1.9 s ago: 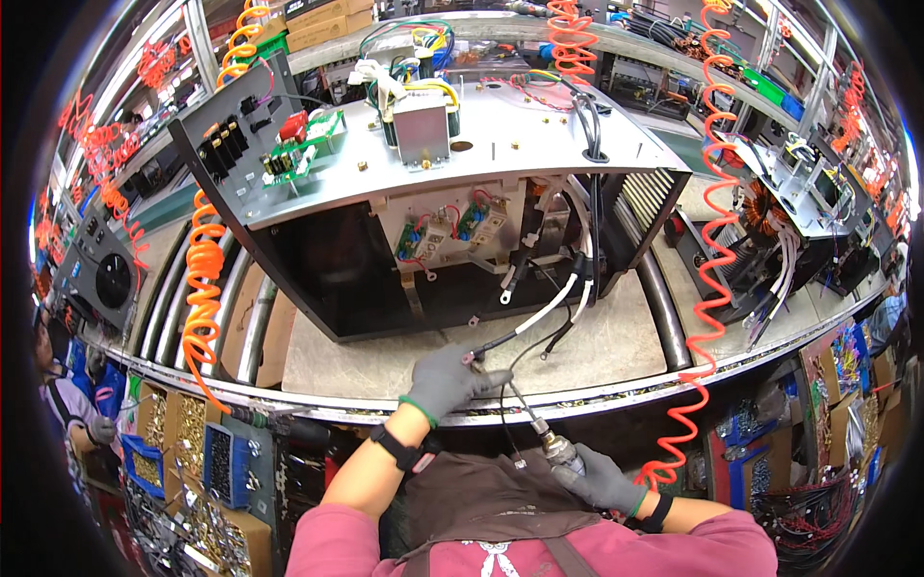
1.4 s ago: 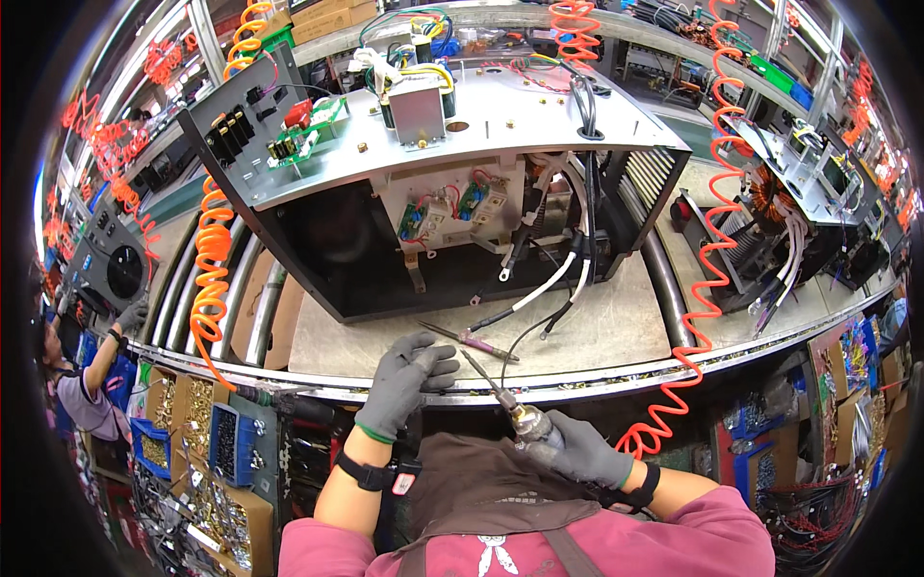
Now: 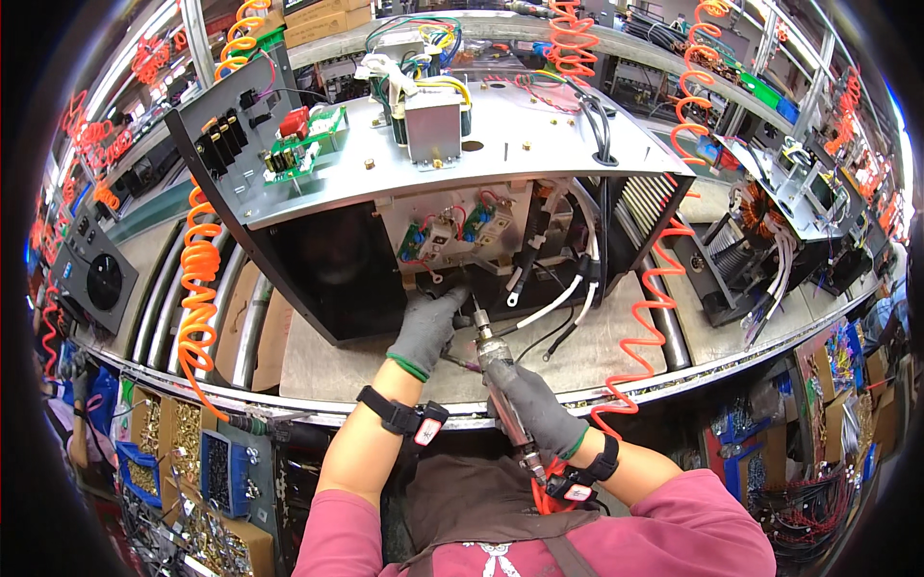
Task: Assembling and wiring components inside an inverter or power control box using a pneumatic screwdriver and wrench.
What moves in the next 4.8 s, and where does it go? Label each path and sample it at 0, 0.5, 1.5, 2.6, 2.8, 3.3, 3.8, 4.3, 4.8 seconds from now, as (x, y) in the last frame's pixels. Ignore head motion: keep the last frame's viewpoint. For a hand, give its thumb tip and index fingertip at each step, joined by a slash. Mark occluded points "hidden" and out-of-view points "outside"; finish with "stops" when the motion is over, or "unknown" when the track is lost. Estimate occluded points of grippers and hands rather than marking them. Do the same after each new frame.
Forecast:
silver pneumatic screwdriver: (500, 378) (501, 373) (486, 381) (554, 414) (616, 420) (584, 407) (610, 433) (703, 366) (722, 337)
thin metal tool with purple band: (469, 366) (469, 366) (469, 366) (468, 369) (452, 374) hidden hidden hidden hidden
thin black wire with white connector: (528, 348) (528, 348) (528, 348) (528, 348) (528, 348) (528, 348) (528, 348) (521, 355) (450, 323)
left hand: (462, 285)/(462, 292) (462, 285)/(460, 290) (454, 345)/(437, 337) (450, 367)/(448, 354) (430, 383)/(424, 366) (186, 523)/(170, 501) (353, 404)/(337, 379) (502, 381)/(515, 359) (414, 322)/(412, 307)
right hand: (494, 367)/(487, 390) (499, 348)/(481, 376) (480, 350)/(463, 373) (547, 437)/(549, 420) (603, 445)/(606, 415) (574, 434)/(578, 404) (613, 455)/(623, 423) (703, 385)/(710, 362) (732, 347)/(739, 338)

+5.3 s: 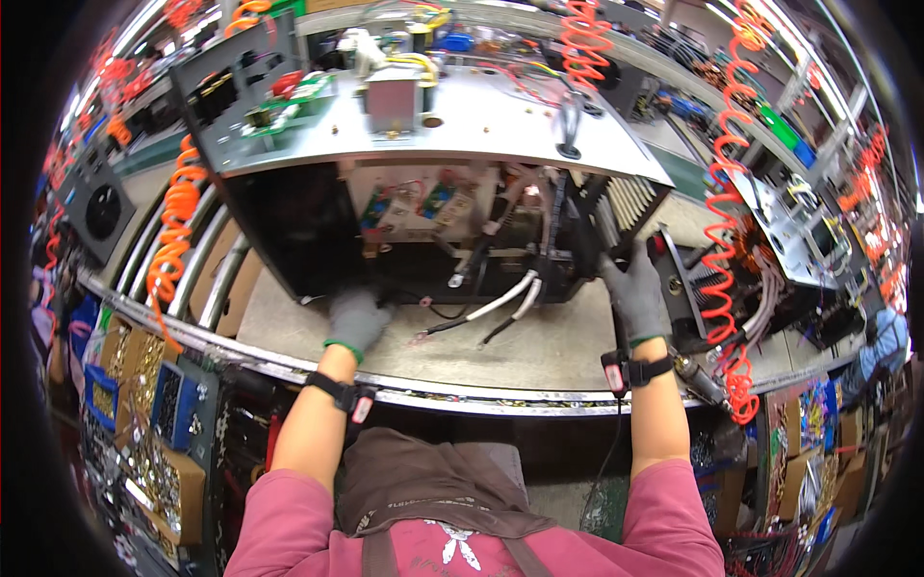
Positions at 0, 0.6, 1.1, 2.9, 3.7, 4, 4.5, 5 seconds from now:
black and green pneumatic ratchet: hidden (255, 381) (253, 380) (504, 448) (474, 400) (469, 389) (480, 388) (472, 390)
open inverter chassis: (426, 180) (432, 170) (417, 186) (447, 188) (434, 198) stops
thin black wire with white connector: (404, 296) (335, 303) stops
left hand: (393, 305)/(384, 286) (328, 344)/(307, 320) (292, 385)/(285, 385) (514, 399)/(524, 407) (484, 344)/(486, 357) (488, 339)/(485, 354) (485, 368)/(493, 354) (495, 361)/(497, 358)
right hand: (608, 261)/(625, 241) (585, 289)/(604, 266) (576, 312)/(600, 292) (473, 467)/(474, 453) (542, 310)/(589, 272) (538, 308)/(581, 278) stops

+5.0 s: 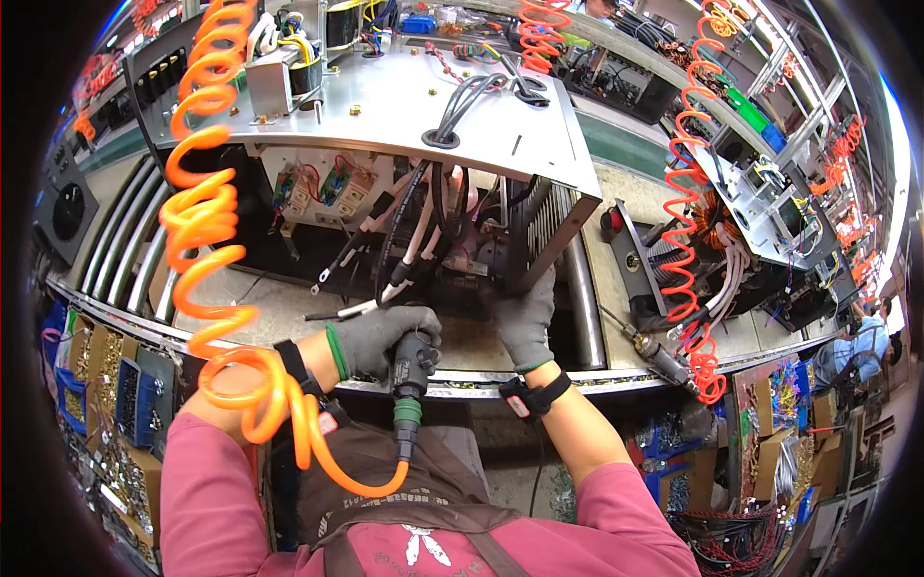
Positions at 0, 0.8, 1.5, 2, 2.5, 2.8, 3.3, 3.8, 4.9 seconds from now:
black and green pneumatic ratchet: (411, 369) (413, 374) (409, 369) (410, 363) (411, 357) (404, 346) (292, 445) (265, 459) (228, 430)
open inverter chassis: (383, 170) (383, 167) (374, 163) (376, 162) (380, 166) (380, 160) (384, 160) (369, 163) (365, 162)
left hand: (440, 339)/(442, 336) (438, 334)/(447, 339) (436, 325)/(440, 330) (437, 320)/(441, 327) (436, 314)/(440, 321) (432, 303)/(434, 311) (324, 423)/(343, 431) (281, 436)/(295, 445) (232, 442)/(230, 397)
right hand: (482, 283)/(538, 248) (481, 282)/(532, 251) (484, 279)/(538, 245) (484, 283)/(535, 252) (491, 288)/(533, 255) (555, 274)/(585, 237) (574, 125)/(558, 105) (577, 111)/(555, 99) (577, 105)/(565, 91)

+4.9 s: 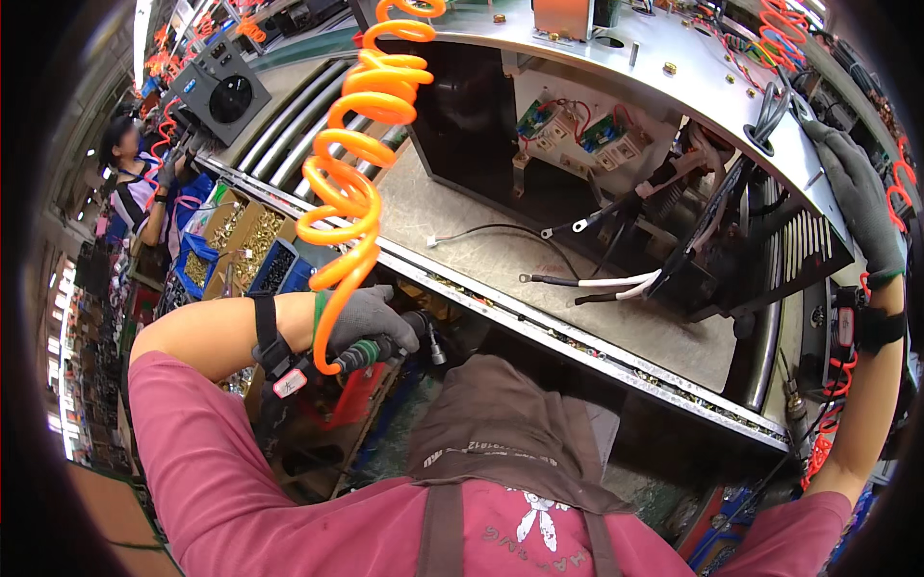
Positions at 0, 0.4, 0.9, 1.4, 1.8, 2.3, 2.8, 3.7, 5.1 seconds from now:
black and green pneumatic ratchet: (387, 342) (391, 357) (439, 418) (404, 291) (406, 291) (393, 287) stops
steel open-end wrench: hidden hidden hidden (232, 299) (232, 299) (232, 299) (231, 287) (437, 285) (679, 351)
open inverter chassis: (628, 123) (605, 117) (605, 117) (605, 117) (605, 117) (605, 117) (605, 117) (605, 117) (654, 132)
left hand: (390, 357)/(399, 308) (406, 374)/(407, 317) (439, 335)/(436, 320) (390, 266)/(385, 247) (410, 258)/(400, 248) (311, 290)/(295, 266) (232, 307)/(226, 294) (421, 351)/(440, 324) (695, 332)/(690, 321)
right hand: (827, 146)/(816, 126) (692, 452)/(693, 408) (468, 433)/(450, 388) (424, 331)/(437, 307) (421, 318)/(434, 295) (506, 365)/(501, 341) (635, 352)/(630, 338) (815, 310)/(836, 286) (800, 220)/(832, 181)

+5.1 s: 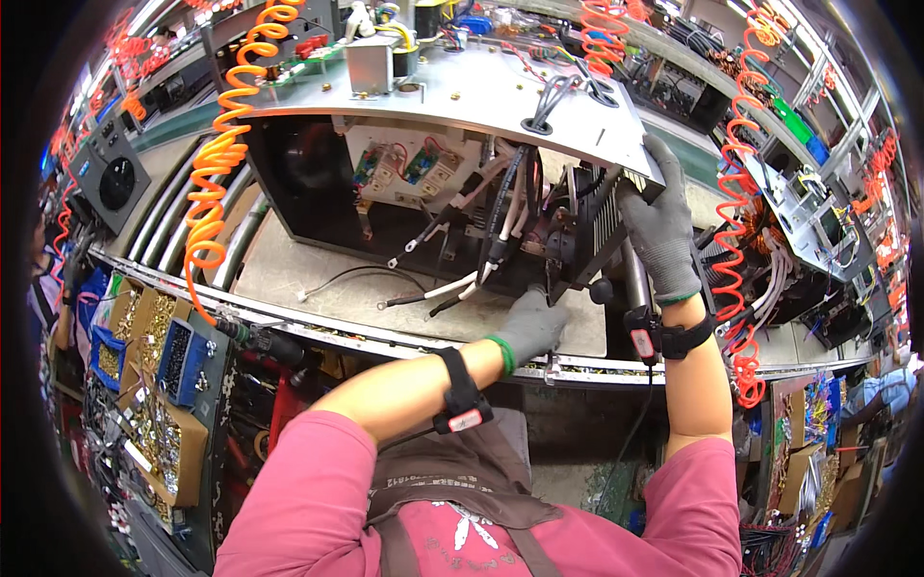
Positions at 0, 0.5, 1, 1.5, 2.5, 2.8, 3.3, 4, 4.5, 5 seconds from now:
silver pneumatic screwdriver: (697, 354) (697, 354) (697, 354) (697, 354) (697, 354) (697, 354) (697, 354) (685, 347) (650, 479) (718, 556)
steel open-end wrench: (552, 335) (460, 364) (225, 218) (168, 275) (297, 350) (174, 372) hidden hidden hidden hidden
open inverter chassis: (455, 151) (436, 148) (390, 139) (308, 152) (164, 156) stops
open inverter chassis: (794, 252) (794, 252) (794, 252) (794, 252) (794, 252) (794, 252) (794, 252) (794, 252) (777, 248) (769, 251)
beige pallet board: (419, 296) (419, 296) (419, 296) (360, 288) (171, 252) stops
left hand: (559, 313)/(552, 306) (450, 395)/(461, 375) (213, 191)/(219, 201) (122, 235)/(133, 184) (293, 388)/(312, 352) (179, 395)/(178, 372) (131, 364)/(124, 348) (569, 377)/(600, 347) (675, 318)/(695, 305) (695, 344)/(694, 328)
right hand: (621, 182)/(648, 138) (626, 189)/(647, 145) (586, 174)/(614, 128) (476, 152)/(507, 97) (352, 210)/(348, 199) (428, 280)/(419, 271) (600, 332)/(604, 314) (678, 362)/(694, 353) (638, 497)/(653, 481) (744, 566)/(712, 543)

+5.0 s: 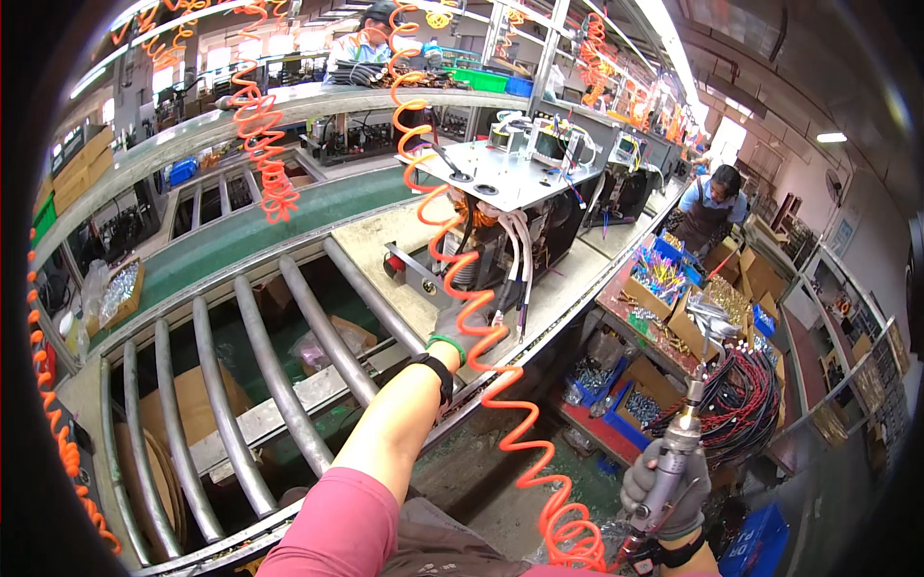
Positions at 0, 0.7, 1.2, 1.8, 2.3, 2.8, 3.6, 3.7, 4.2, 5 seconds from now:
silver pneumatic screwdriver: (674, 459) (799, 436) (836, 355) (854, 284) (441, 400) (410, 412) stops
open inverter chassis: (505, 209) (476, 213) (397, 240) (311, 283) (280, 301) (276, 305) (262, 317) stops
beige pallet board: (498, 296) (474, 307) (433, 354) (370, 396) (333, 427) (330, 433) (323, 442) stops
pair of white sleeved cables: (515, 257) (515, 257) (515, 257) (515, 257) (515, 257) (199, 409) (241, 398) (240, 397) (252, 391) (238, 403)
single white sleeved cable: (527, 265) (527, 265) (527, 265) (527, 265) (527, 265) (527, 265) (224, 426) (222, 425) (244, 387) (260, 438)
left hand: (499, 331)/(489, 319) (475, 347)/(460, 323) (388, 414)/(378, 385) (272, 464)/(261, 444) (228, 484)/(221, 472) (201, 491)/(195, 475) (226, 484)/(216, 459) (228, 482)/(220, 459) (229, 477)/(235, 467) (226, 492)/(214, 478)
right hand: (706, 443)/(655, 459) (839, 427)/(795, 420) unknown

